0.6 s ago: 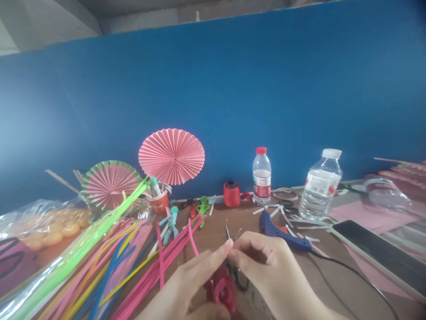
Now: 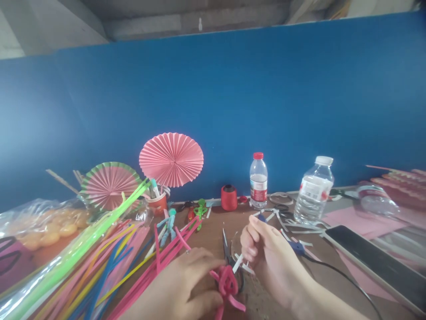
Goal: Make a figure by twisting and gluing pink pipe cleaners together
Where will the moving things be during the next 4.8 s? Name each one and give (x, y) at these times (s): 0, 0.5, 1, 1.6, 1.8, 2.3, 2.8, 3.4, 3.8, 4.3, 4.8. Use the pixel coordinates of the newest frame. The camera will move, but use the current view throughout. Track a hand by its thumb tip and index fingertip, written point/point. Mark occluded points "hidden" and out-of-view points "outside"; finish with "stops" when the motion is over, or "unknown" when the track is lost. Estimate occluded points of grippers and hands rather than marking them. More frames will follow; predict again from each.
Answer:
pink pipe cleaner figure: (226, 284) (230, 306) (230, 306) (230, 306) (230, 306) (230, 306) (230, 306) (230, 306) (178, 318) (192, 302) (198, 296)
left hand: (221, 294)/(232, 268) (233, 232)/(242, 218) (224, 220)/(229, 237) (207, 230)/(212, 247) (210, 222)/(212, 240) (229, 243)/(227, 247) (248, 261)/(253, 262) (192, 219)/(186, 219) (174, 208)/(168, 204) unknown
right hand: (249, 217)/(256, 240) (250, 221)/(245, 220) (274, 211)/(228, 206) (289, 211)/(230, 202) (304, 211)/(240, 196) (303, 209)/(237, 197) (296, 209)/(234, 201) (262, 218)/(238, 211) outside/(184, 309) outside/(193, 303) (215, 300)/(199, 288)

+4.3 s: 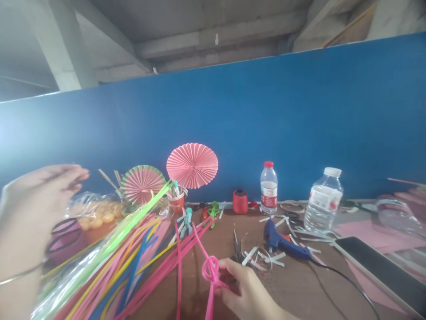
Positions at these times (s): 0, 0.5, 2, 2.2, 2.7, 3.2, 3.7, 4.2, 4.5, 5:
pink pipe cleaner figure: (211, 271) (216, 267) (231, 253) (230, 259) (232, 254) (240, 244) stops
right hand: (220, 291)/(211, 277) (227, 278)/(215, 267) (236, 257)/(235, 247) (236, 263)/(230, 251) (230, 266)/(227, 256) (238, 256)/(237, 251) (237, 258)/(235, 252) stops

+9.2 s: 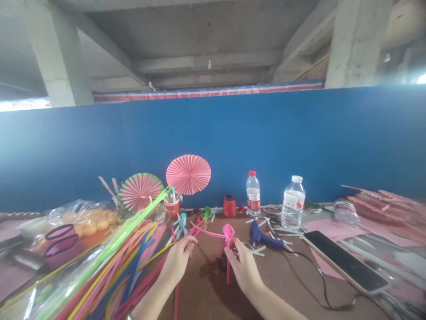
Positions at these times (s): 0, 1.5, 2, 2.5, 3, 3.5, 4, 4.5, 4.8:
pink pipe cleaner figure: (229, 234) (219, 243) (223, 250) stops
left hand: (194, 243)/(197, 246) (218, 240)/(219, 240) (223, 246)/(222, 248) stops
right hand: (228, 248)/(227, 246) (229, 245)/(228, 245) (229, 247)/(229, 255) (227, 250)/(227, 256) (230, 246)/(231, 255) (230, 245)/(232, 256) (230, 245)/(229, 252) (227, 250)/(227, 254) (228, 249)/(230, 256)

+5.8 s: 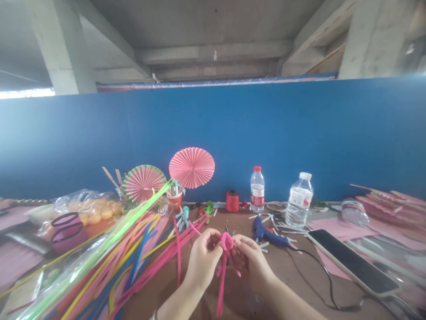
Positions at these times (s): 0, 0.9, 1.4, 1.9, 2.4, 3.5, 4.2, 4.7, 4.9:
left hand: (226, 240)/(226, 242) (225, 237)/(231, 235) (228, 238)/(232, 250) (227, 239)/(228, 248) (227, 241)/(226, 249) (224, 239)/(226, 246) (224, 237)/(226, 247) stops
right hand: (235, 239)/(233, 246) (238, 235)/(239, 243) (237, 237)/(237, 246) (235, 237)/(234, 245) (234, 237)/(234, 247) (235, 237)/(235, 246) (234, 239)/(234, 249) (232, 243)/(234, 237) (234, 243)/(232, 241)

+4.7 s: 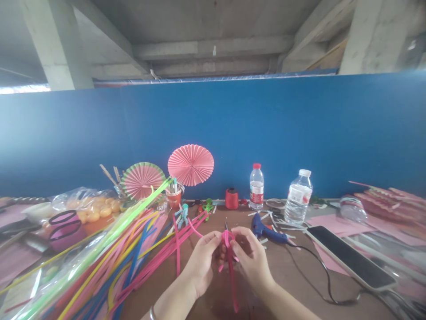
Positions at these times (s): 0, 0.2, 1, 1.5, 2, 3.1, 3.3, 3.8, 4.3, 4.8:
pink pipe cleaner figure: (227, 240) (228, 241) (214, 232) (223, 195) (218, 203) (217, 205) (218, 206) (223, 204) (223, 201) (219, 198)
left hand: (224, 235)/(225, 247) (225, 235)/(225, 247) (217, 217)/(217, 225) (213, 186)/(213, 190) (209, 200)/(214, 203) (207, 200)/(212, 206) (207, 200)/(213, 206) (215, 202)/(216, 210) (217, 196)/(222, 201) (215, 193)/(216, 201)
right hand: (231, 241)/(233, 234) (233, 240)/(231, 238) (221, 230)/(220, 226) (227, 192)/(226, 191) (222, 201)/(221, 199) (218, 203)/(217, 201) (220, 203)/(218, 202) (228, 200)/(225, 206) (226, 196)/(224, 199) (227, 192)/(230, 200)

